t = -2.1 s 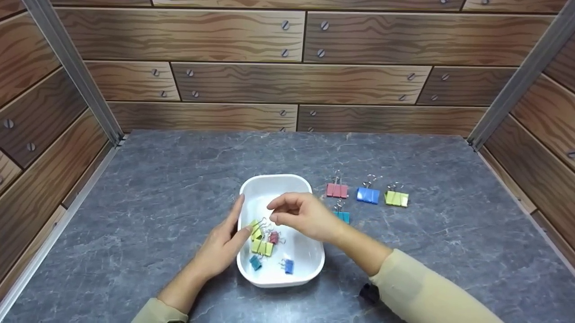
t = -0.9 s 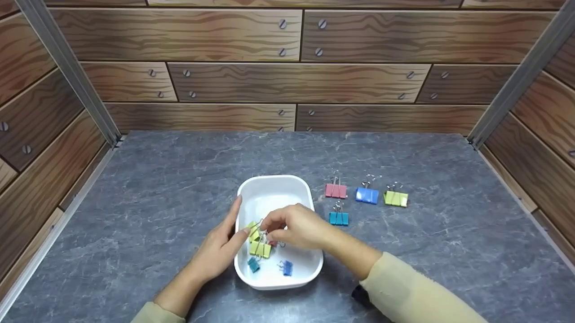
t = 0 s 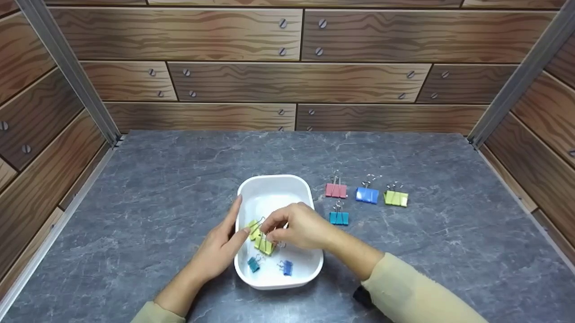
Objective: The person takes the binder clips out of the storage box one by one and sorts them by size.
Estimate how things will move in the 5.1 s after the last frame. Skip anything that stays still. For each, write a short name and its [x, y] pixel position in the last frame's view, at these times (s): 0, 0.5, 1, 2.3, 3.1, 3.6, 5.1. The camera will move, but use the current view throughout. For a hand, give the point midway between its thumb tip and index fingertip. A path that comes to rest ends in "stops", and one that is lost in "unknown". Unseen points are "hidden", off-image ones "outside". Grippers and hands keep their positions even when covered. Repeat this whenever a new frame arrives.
medium yellow binder clip: [264, 245] [267, 241] [267, 237] [343, 205] [368, 218] stops
right hand: [275, 237] [277, 230] [276, 224] [351, 194] [374, 206] [377, 207] [380, 207]

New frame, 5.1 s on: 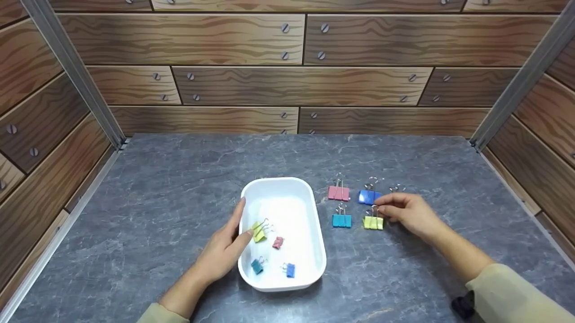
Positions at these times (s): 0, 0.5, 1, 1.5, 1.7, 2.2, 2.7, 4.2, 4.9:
medium yellow binder clip: [259, 234] [259, 234] [259, 234] [259, 234] [259, 234] [259, 234] [256, 232] [301, 197] [372, 204]
right hand: [382, 210] [386, 203] [340, 201] [284, 212] [279, 214] [273, 224] [271, 228] [318, 188] [379, 190]

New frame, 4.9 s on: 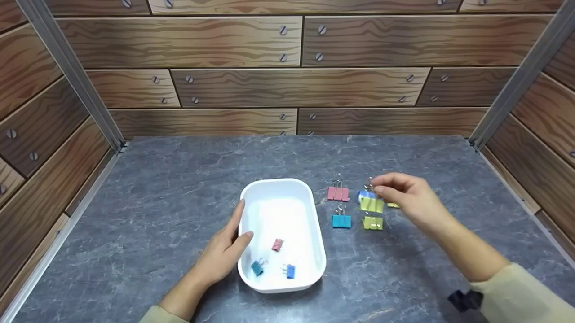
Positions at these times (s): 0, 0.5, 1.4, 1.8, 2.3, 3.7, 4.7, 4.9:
medium yellow binder clip: [371, 205] [394, 212] [405, 224] [405, 225] [404, 225] hidden [403, 226] [403, 226]
right hand: [378, 190] [398, 199] [408, 209] [407, 211] [407, 213] [349, 207] [293, 263] [293, 265]

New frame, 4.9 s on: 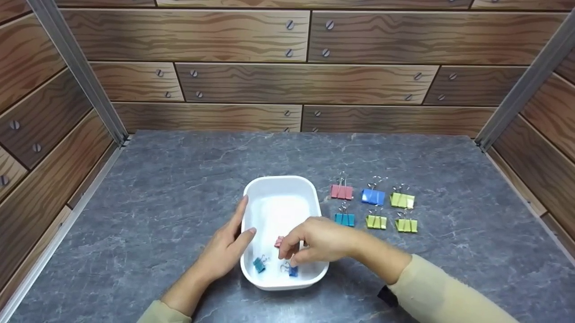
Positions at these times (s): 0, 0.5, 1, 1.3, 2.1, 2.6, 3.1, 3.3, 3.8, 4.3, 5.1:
small blue binder clip: [293, 271] [293, 271] [294, 273] [293, 274] [287, 268] [289, 250] [336, 221] [346, 227] [350, 244] stops
right hand: [295, 263] [295, 266] [293, 269] [294, 270] [292, 263] [297, 243] [344, 216] [352, 222] [355, 237] stops

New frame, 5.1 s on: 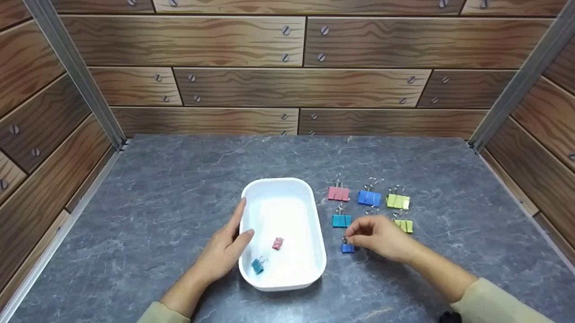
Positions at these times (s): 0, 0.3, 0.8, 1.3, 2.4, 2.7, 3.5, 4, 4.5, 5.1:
small teal binder clip: [257, 266] [257, 266] [257, 266] [257, 266] [257, 266] [257, 266] [257, 267] [259, 267] [263, 255] [277, 239]
right hand: [353, 241] [352, 241] [355, 238] [345, 225] [274, 256] [275, 258] [273, 266] [273, 266] [276, 252] [290, 233]

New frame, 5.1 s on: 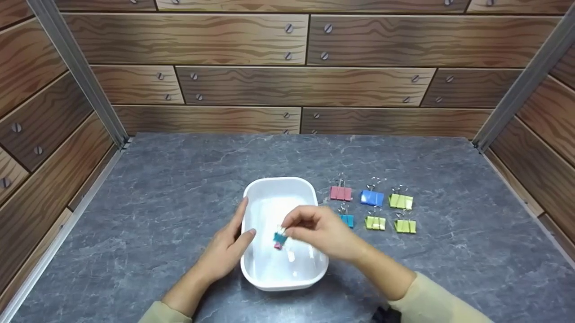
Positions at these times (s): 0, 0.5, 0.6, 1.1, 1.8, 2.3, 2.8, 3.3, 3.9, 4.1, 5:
small teal binder clip: [279, 239] [336, 222] [347, 225] [371, 238] [379, 248] [380, 250] [381, 251] [381, 251] [381, 251] hidden hidden
right hand: [292, 233] [345, 216] [354, 218] [377, 231] [383, 243] [384, 243] [387, 242] [386, 233] [327, 231] [307, 230] [292, 242]

